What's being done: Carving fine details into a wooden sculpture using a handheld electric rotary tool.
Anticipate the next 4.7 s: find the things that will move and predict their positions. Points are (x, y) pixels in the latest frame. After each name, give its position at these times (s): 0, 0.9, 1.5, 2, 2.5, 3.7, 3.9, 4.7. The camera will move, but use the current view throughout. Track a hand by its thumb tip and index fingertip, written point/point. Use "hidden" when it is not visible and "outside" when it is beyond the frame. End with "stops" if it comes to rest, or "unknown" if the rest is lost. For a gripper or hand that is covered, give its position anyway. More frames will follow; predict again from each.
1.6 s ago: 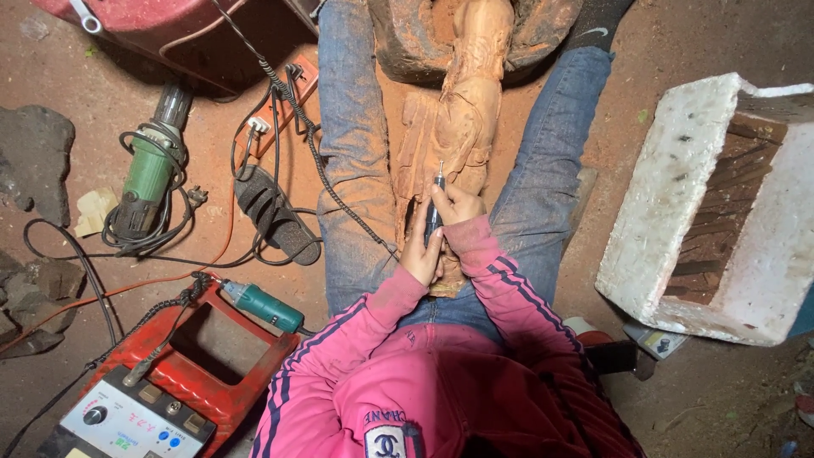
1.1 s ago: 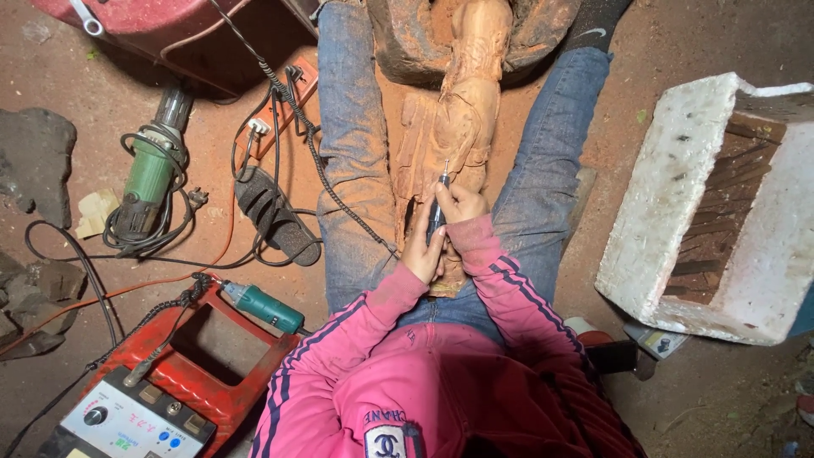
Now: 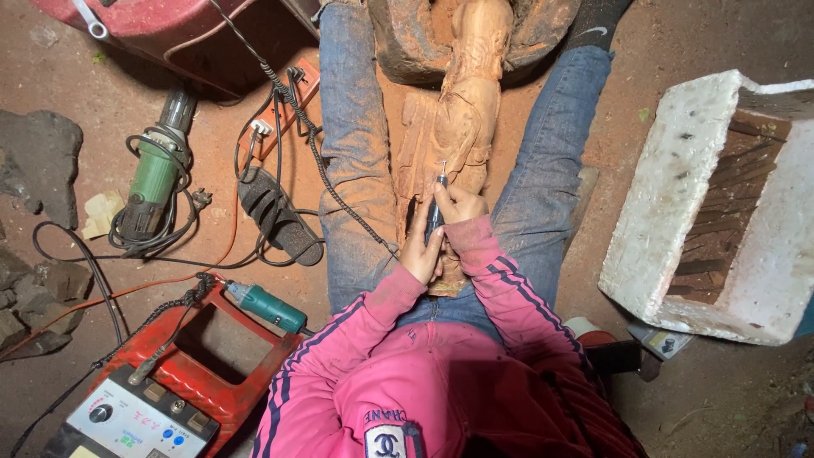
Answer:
dark pen-style rotary carving tool: (434, 210) (436, 208) (433, 210) (439, 208) (438, 211) (444, 198) (446, 197) (434, 215)
left hand: (436, 229)/(426, 195) (441, 227)/(431, 192) (435, 230)/(424, 197) (443, 228)/(434, 193) (442, 231)/(433, 195) (446, 216)/(440, 180) (449, 216)/(442, 180) (438, 235)/(428, 201)
right hand: (435, 185)/(443, 214) (439, 185)/(447, 213) (433, 186)/(442, 213) (441, 185)/(449, 213) (441, 187)/(448, 215) (448, 173)/(451, 200) (451, 172)/(452, 198) (438, 191)/(443, 218)

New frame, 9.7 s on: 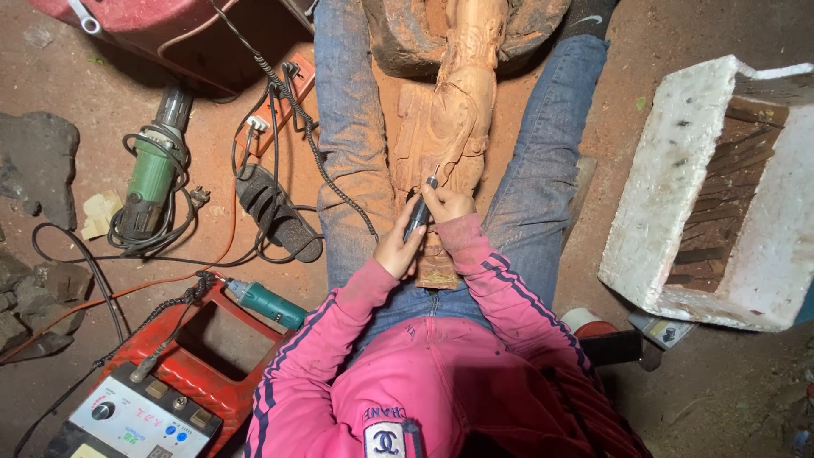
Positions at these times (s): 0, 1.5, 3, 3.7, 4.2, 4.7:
dark pen-style rotary carving tool: (418, 211) (422, 196) (435, 198) stops
left hand: (418, 229)/(414, 195) (426, 213)/(420, 180) (439, 214)/(431, 185) stops
right hand: (424, 186)/(428, 210) (426, 178)/(428, 200) (436, 180)/(445, 202) stops

